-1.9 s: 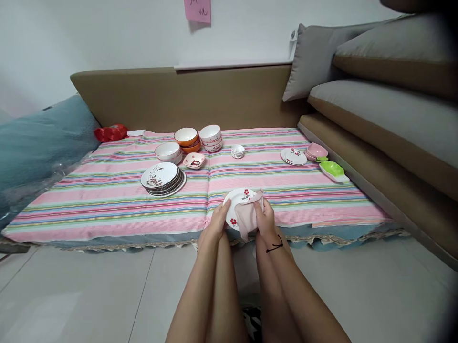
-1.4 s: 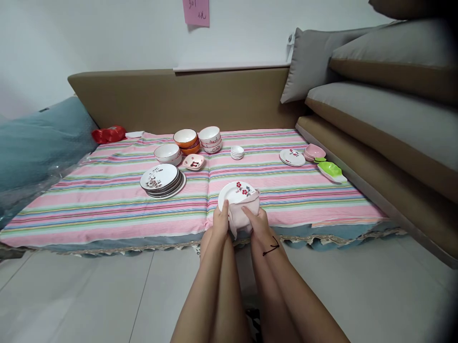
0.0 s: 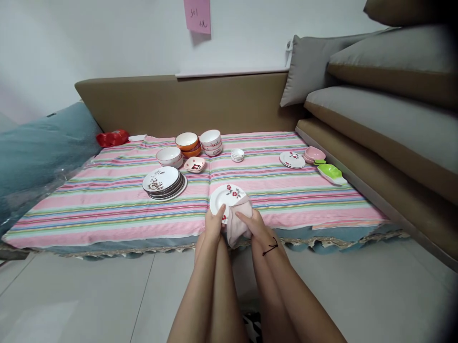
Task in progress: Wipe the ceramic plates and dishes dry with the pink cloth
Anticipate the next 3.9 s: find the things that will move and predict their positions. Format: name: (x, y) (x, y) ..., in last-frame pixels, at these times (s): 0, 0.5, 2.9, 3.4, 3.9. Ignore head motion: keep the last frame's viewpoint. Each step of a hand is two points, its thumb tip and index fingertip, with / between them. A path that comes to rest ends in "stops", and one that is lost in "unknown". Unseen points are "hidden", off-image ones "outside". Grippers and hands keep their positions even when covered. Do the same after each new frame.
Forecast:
white plate with red flowers: (228, 205) (235, 214) (237, 211) (240, 212) (258, 200)
pink cloth: (238, 220) (247, 220) hidden (273, 172) (273, 172)
left hand: (226, 205)/(223, 203) (235, 215)/(232, 216) (227, 205)/(229, 203) (229, 203)/(230, 204) (237, 187)/(245, 188)

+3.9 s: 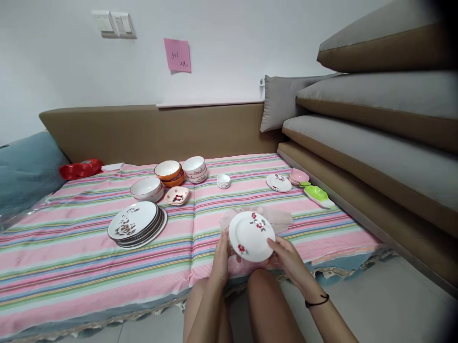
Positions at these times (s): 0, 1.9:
white plate with red flowers: (251, 236) (278, 181)
pink cloth: (276, 221) (249, 211)
left hand: (226, 228)/(235, 225) (240, 232)/(241, 232)
right hand: (265, 239)/(260, 241) (287, 184)/(285, 188)

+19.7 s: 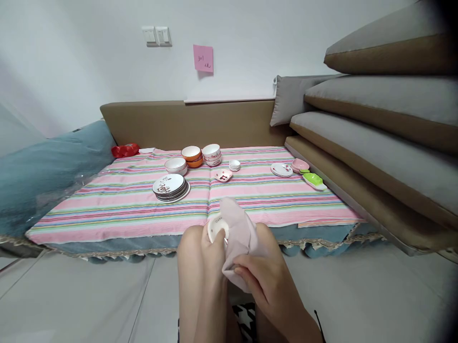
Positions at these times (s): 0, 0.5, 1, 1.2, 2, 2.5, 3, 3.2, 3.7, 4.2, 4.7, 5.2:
pink cloth: (239, 238) (249, 242) (236, 227) (233, 211) (237, 201) (222, 190) (228, 198) (231, 203) (229, 205) (232, 205) (233, 211) (230, 203)
cream square dish with red cartoon: hidden (228, 235) (224, 219) (223, 206) (229, 209) (218, 197) (221, 201) (223, 200) (222, 204) (222, 202) (225, 211) (221, 203)
right hand: (244, 270)/(234, 273) (245, 251)/(248, 253) (229, 228)/(230, 201) (234, 199)/(233, 186) (233, 181)/(231, 177) (229, 196)/(233, 196) (234, 189)/(234, 181) (233, 189)/(233, 194) (231, 193)/(229, 190) (234, 193)/(234, 196) (231, 201)/(240, 205) (232, 199)/(235, 200)

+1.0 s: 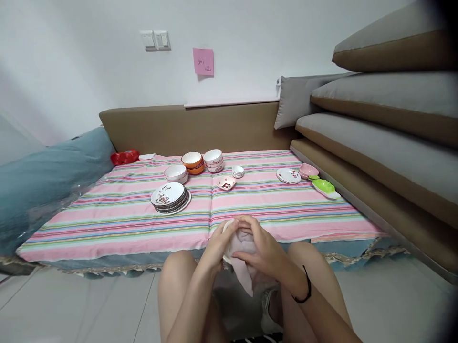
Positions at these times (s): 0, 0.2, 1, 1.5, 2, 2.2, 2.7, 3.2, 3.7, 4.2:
pink cloth: (243, 253) (240, 232) (243, 216) (225, 202) (232, 213) (236, 218) (233, 221) (237, 219) (238, 227) (235, 216)
cream square dish with red cartoon: (229, 243) (227, 223) (234, 225) (221, 211) (225, 216) (227, 215) (226, 219) (226, 217) (230, 227) (225, 217)
left hand: (236, 237)/(229, 223) (236, 218)/(235, 206) (233, 215)/(238, 207) (214, 197)/(212, 196) (223, 204)/(223, 203) (226, 202)/(227, 203) (226, 210)/(228, 207) (227, 202)/(227, 203) (236, 207)/(236, 212) (224, 206)/(226, 202)
right hand: (235, 253)/(236, 220) (240, 217)/(238, 201) (237, 192)/(236, 188) (234, 210)/(238, 210) (238, 201)/(239, 193) (238, 201)/(238, 207) (236, 206)/(234, 202) (239, 206)/(239, 209) (236, 214)/(246, 219) (236, 213)/(241, 213)

